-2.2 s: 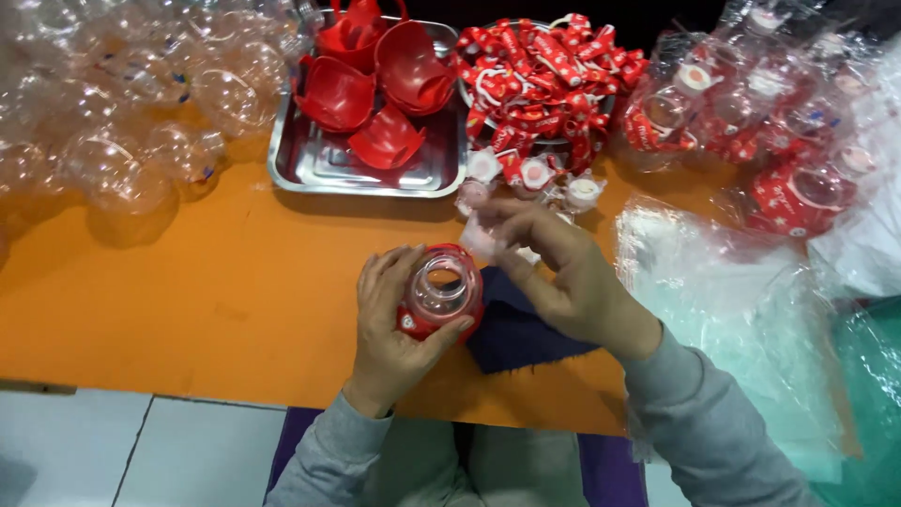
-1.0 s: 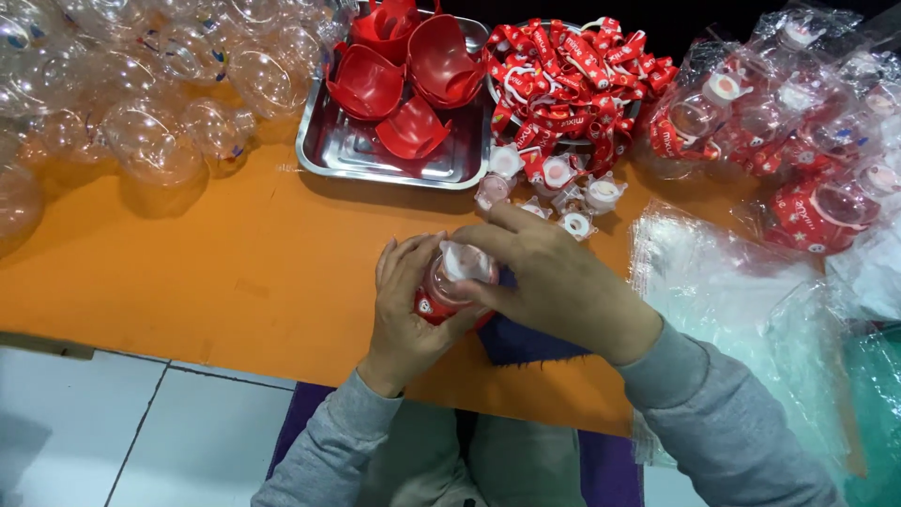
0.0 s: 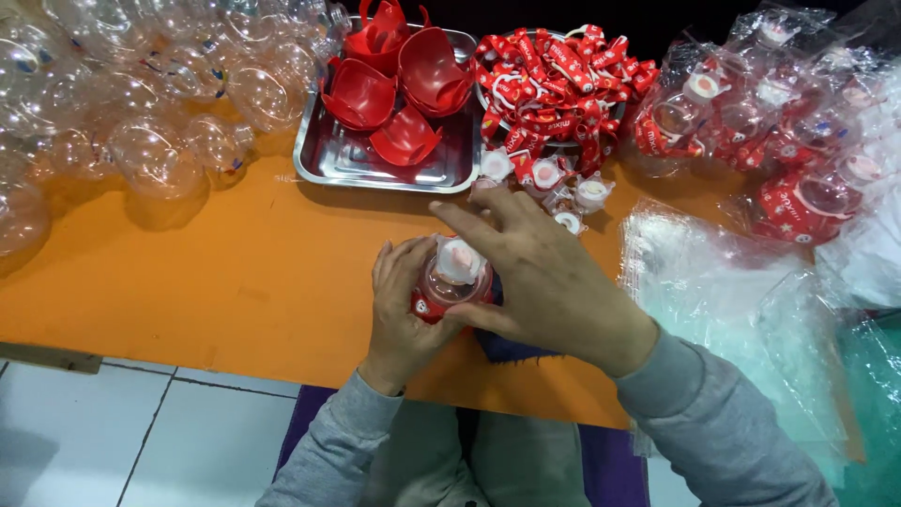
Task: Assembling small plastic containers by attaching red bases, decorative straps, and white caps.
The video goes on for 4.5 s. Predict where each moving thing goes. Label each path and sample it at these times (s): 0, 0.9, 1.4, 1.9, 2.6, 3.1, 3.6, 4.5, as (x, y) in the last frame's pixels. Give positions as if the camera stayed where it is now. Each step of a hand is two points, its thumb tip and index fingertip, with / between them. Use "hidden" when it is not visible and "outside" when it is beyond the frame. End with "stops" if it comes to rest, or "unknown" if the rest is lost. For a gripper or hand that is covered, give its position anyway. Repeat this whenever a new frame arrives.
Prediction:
white cap with clear rim: (458, 261) (456, 267) (455, 256) (555, 199) hidden hidden (485, 196) (485, 196)
white cap with pinkish rim: (488, 193) (488, 193) (488, 193) (488, 193) (493, 192) (497, 195) (468, 248) (453, 250)
right hand: (447, 317)/(436, 207) (462, 291)/(430, 243) (433, 269)/(453, 247) (535, 210)/(552, 166) (484, 204)/(503, 176) (507, 200)/(497, 185) (463, 236)/(452, 230) (430, 329)/(458, 190)

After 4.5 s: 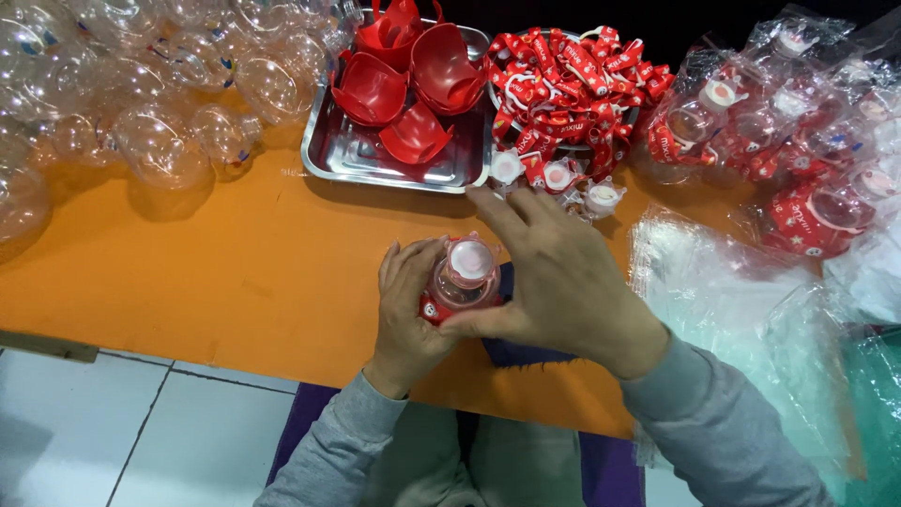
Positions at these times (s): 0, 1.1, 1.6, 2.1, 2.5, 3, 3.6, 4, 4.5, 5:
white cap with pinkish rim: (470, 261) (472, 259) (480, 260) (484, 258) (558, 202) (510, 228) (514, 225) (514, 225) hidden hidden
white cap with pointed tabs: (505, 166) (505, 166) (505, 166) (505, 166) (505, 166) (505, 166) (505, 166) (515, 161) (479, 260) (474, 263)
left hand: (471, 322)/(447, 246) (489, 311)/(445, 248) (490, 313)/(451, 245) (494, 312)/(452, 245) (495, 314)/(447, 244) (497, 314)/(448, 244) (496, 313)/(450, 242) (498, 313)/(450, 242) (499, 314)/(452, 243) (491, 315)/(452, 243)
right hand: (439, 338)/(472, 195) (443, 293)/(496, 251) (447, 295)/(498, 249) (462, 279)/(459, 235) (522, 217)/(543, 175) (492, 251)/(497, 216) (515, 168)/(519, 147) (527, 149)/(532, 148) (484, 239)/(486, 241) (480, 311)/(451, 239)

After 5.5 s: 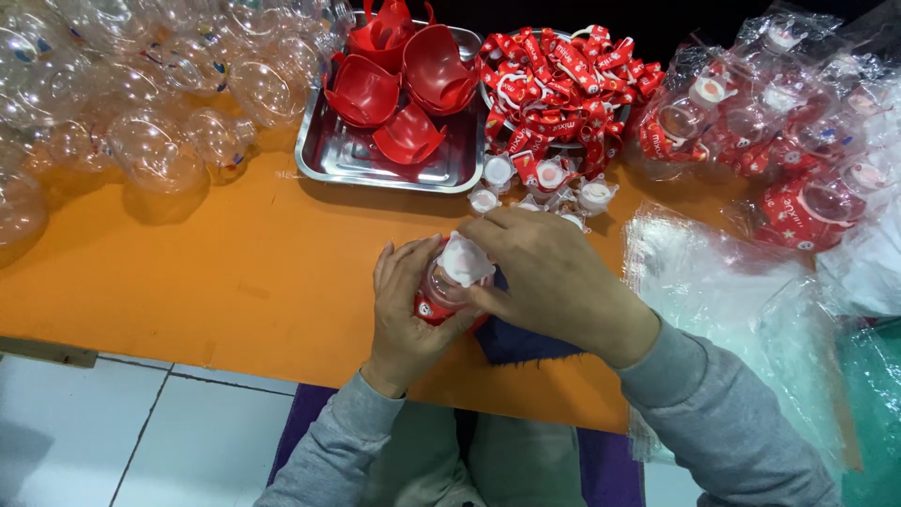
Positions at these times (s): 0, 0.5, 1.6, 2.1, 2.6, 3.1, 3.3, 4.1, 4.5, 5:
left hand: (484, 310)/(442, 243) (483, 309)/(438, 247) (474, 310)/(442, 244) (479, 303)/(444, 245) (483, 305)/(442, 241) (486, 308)/(445, 241) (484, 307)/(443, 242) (459, 322)/(401, 239) (473, 323)/(404, 244) (482, 321)/(404, 245)
right hand: (447, 299)/(464, 240) (449, 282)/(458, 256) (446, 324)/(440, 209) (435, 281)/(469, 251) (450, 279)/(446, 247) (458, 285)/(459, 216) (454, 281)/(465, 211) (459, 321)/(499, 246) (467, 328)/(505, 272) (489, 319)/(506, 289)

